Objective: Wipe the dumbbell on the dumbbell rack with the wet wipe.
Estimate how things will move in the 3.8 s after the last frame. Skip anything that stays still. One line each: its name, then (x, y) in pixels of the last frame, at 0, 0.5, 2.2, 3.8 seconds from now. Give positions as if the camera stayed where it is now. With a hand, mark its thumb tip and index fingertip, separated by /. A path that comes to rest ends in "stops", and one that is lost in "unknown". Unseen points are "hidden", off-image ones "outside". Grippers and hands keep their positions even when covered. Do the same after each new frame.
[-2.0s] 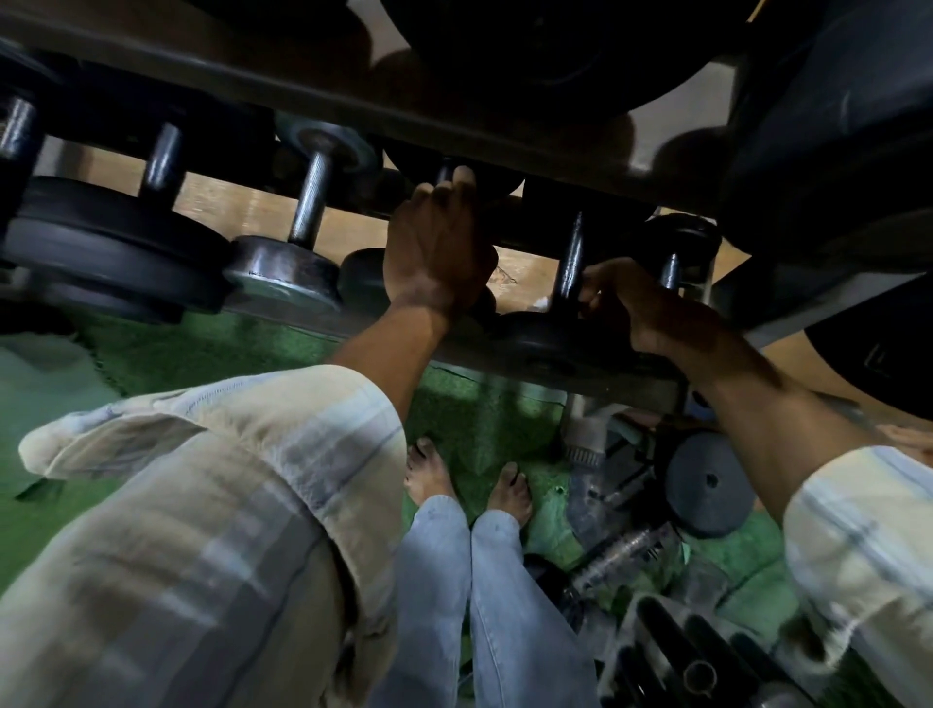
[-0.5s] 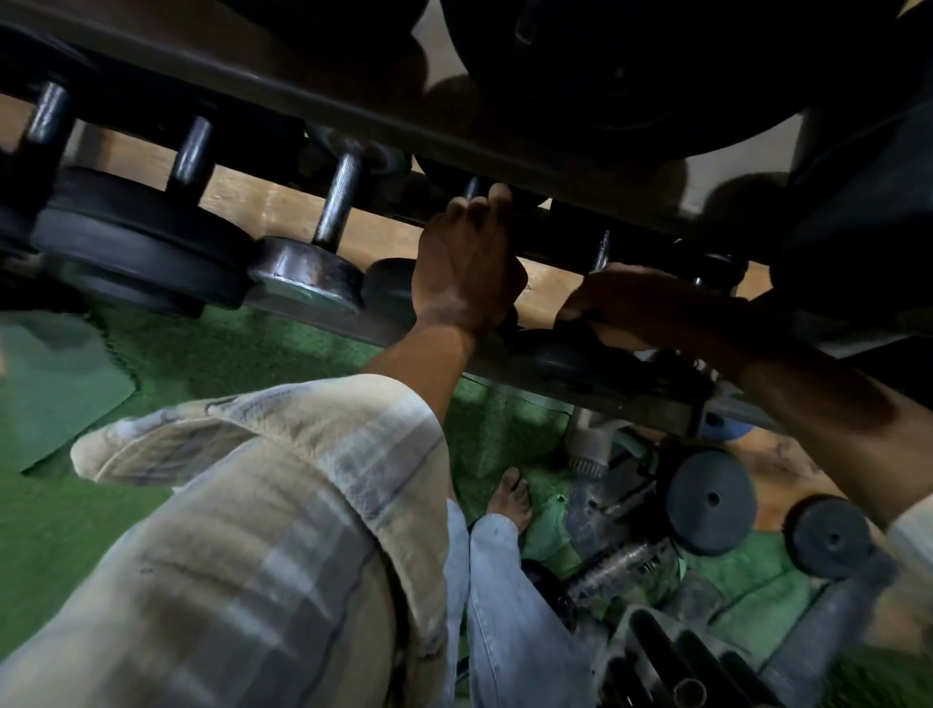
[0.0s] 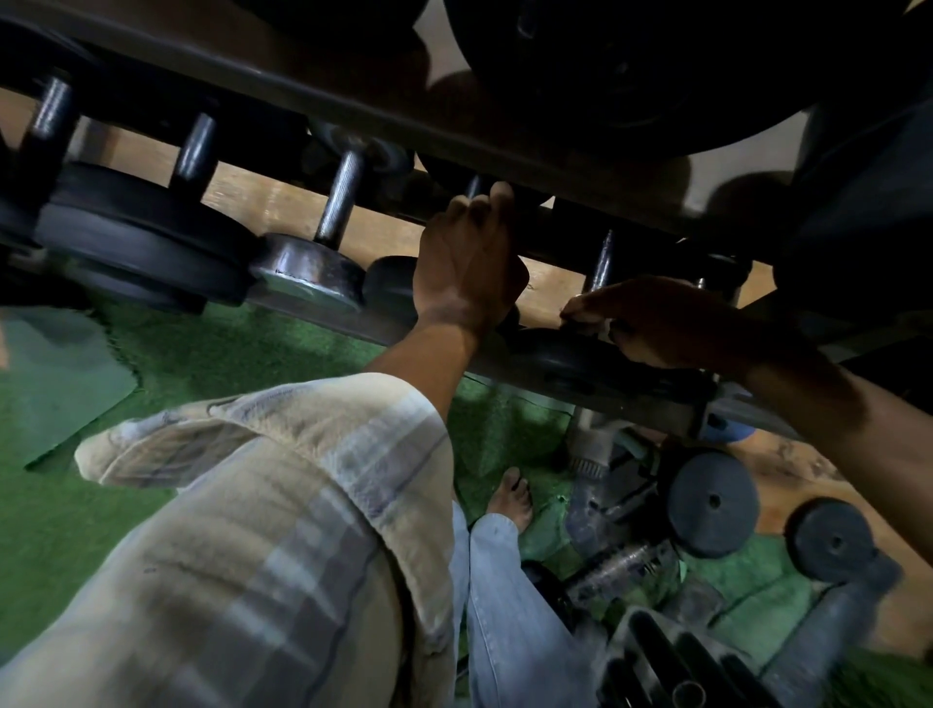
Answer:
white wet wipe: hidden (616, 242) (457, 233) (438, 232)

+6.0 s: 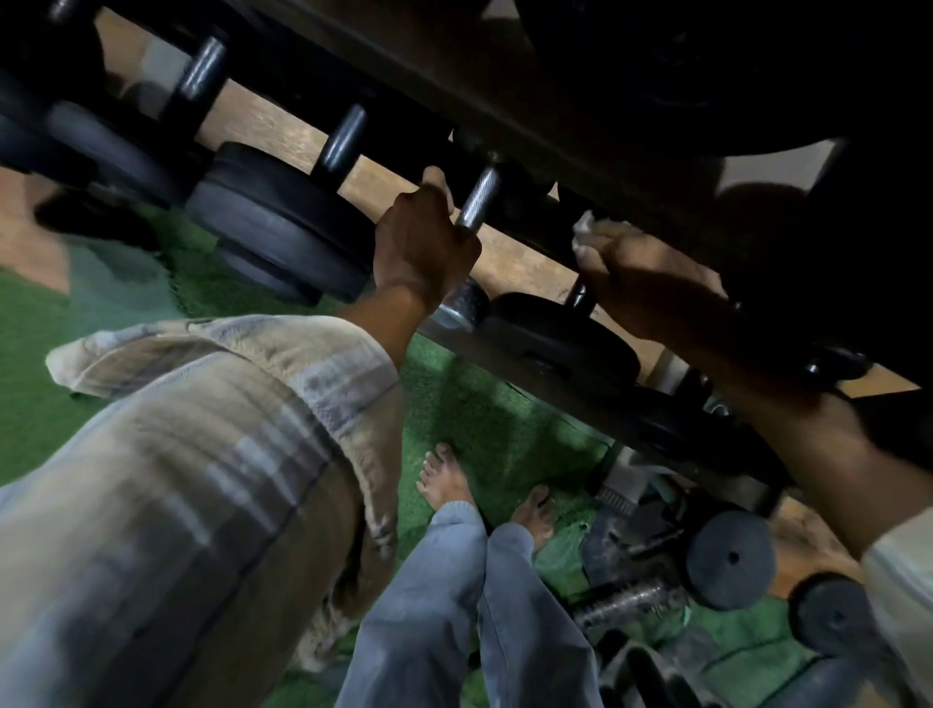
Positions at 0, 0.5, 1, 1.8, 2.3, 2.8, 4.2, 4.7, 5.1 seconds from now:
white wet wipe: hidden hidden (583, 254) (598, 282) (554, 242) (533, 215) hidden hidden (428, 228)
left hand: (459, 226)/(444, 201) (457, 228)/(442, 200) (464, 222)/(447, 201) (464, 222)/(445, 201) (458, 222)/(447, 201) (461, 226)/(450, 204) (340, 164)/(327, 135) (336, 163)/(329, 133) (345, 169)/(335, 133)

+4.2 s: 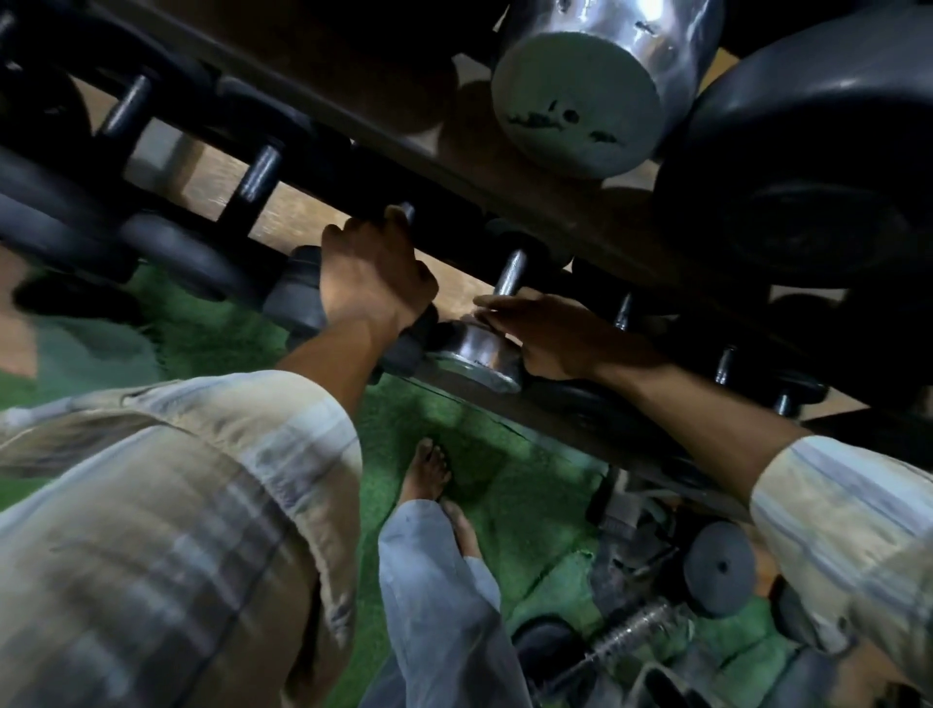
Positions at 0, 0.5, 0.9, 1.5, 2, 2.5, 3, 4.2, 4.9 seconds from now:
white wet wipe: hidden hidden (474, 306) (489, 273) (511, 245) (494, 299) (525, 254) (483, 311) (507, 274)
right hand: (513, 346)/(486, 317) (502, 358)/(473, 322) (503, 363)/(464, 321) (555, 334)/(526, 335) (532, 307)/(514, 259) (473, 323)/(480, 335) (464, 295)/(520, 263) (485, 325)/(494, 334) unknown

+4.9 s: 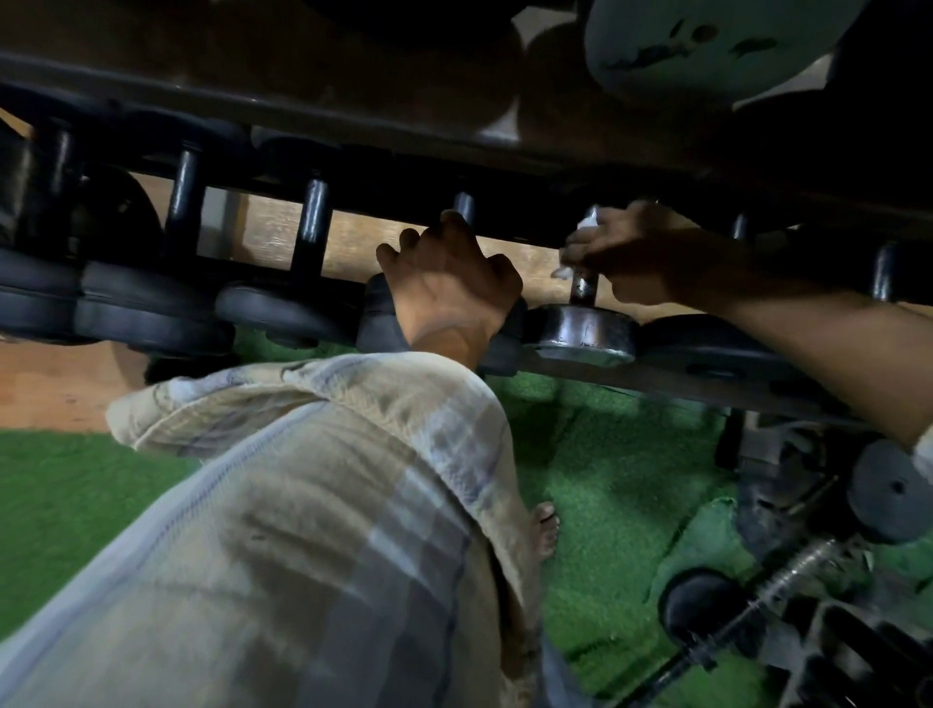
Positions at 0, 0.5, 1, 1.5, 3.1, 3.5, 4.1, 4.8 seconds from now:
white wet wipe: (591, 235) (601, 202) (599, 212) (602, 294) hidden hidden (466, 256) (482, 219)
left hand: (490, 259)/(461, 250) (491, 258)/(460, 245) (492, 258)/(460, 244) (490, 257)/(459, 244) (384, 296)/(370, 302) (385, 293)/(369, 300) (393, 294)/(368, 300) (398, 296)/(371, 301)

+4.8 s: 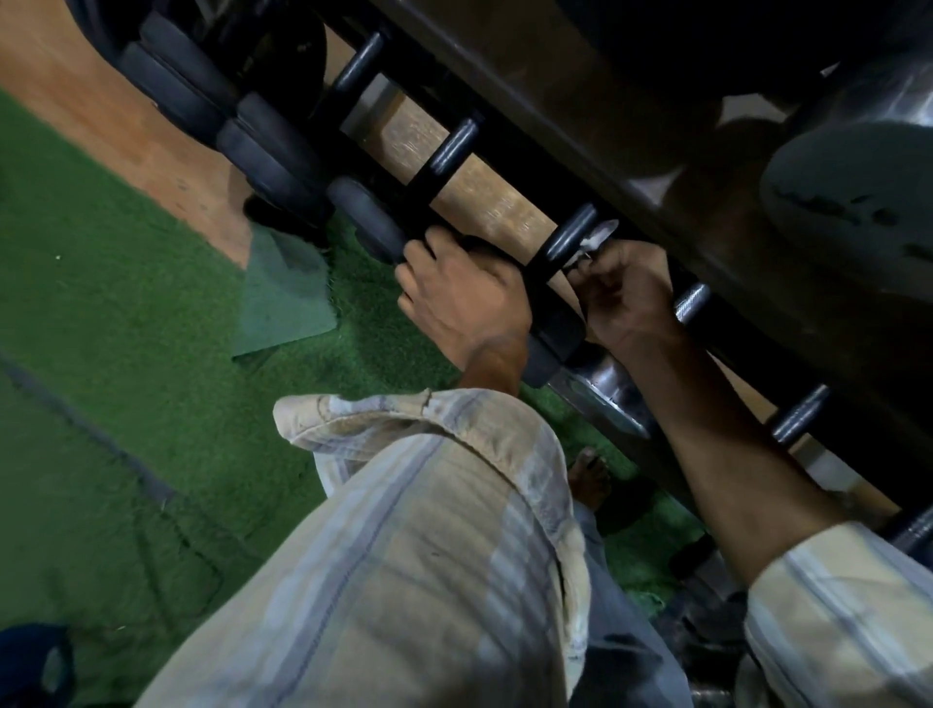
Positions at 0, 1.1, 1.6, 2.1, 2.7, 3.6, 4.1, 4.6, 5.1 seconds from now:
white wet wipe: (593, 241) hidden hidden hidden (575, 258) (545, 233) (399, 150) (420, 129) (438, 127)
left hand: (480, 268)/(455, 257) (480, 265)/(454, 255) (478, 266)/(453, 255) (480, 265)/(454, 253) (483, 268)/(454, 252) (483, 265)/(456, 251) (340, 190)/(333, 173) (289, 151)/(260, 124) (325, 163)/(266, 117)

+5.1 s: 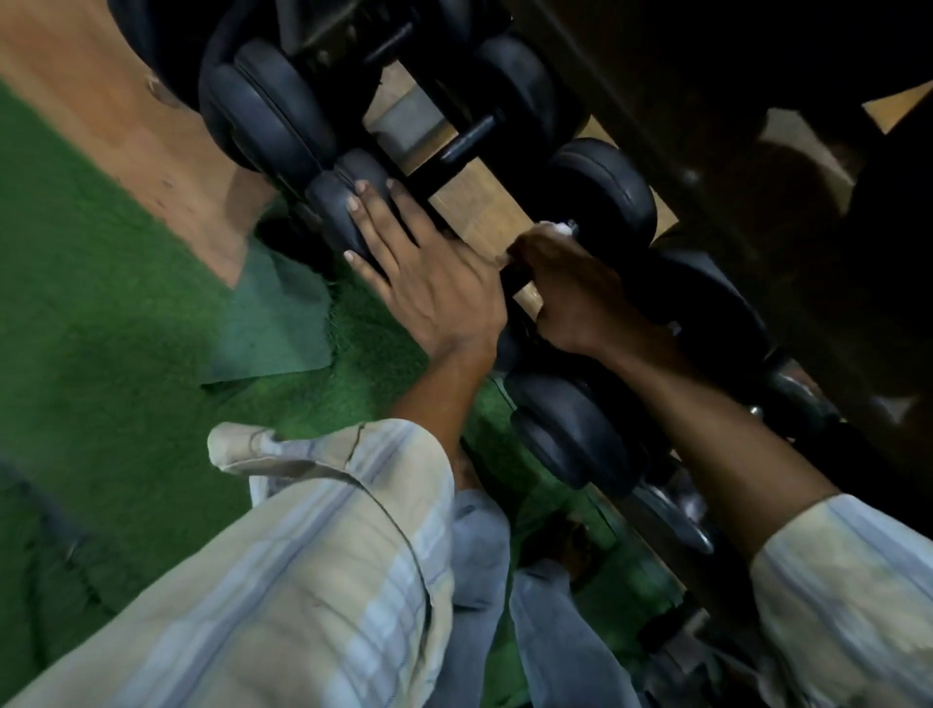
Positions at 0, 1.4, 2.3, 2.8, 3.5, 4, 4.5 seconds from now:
white wet wipe: (557, 229) (562, 246) (547, 266) (556, 218) (532, 236) hidden hidden
right hand: (530, 312)/(507, 272) (552, 233)/(565, 236) (533, 252)/(543, 252) (524, 286)/(548, 220) (523, 241)/(538, 241) (497, 277)/(508, 281) (518, 307)/(525, 307)

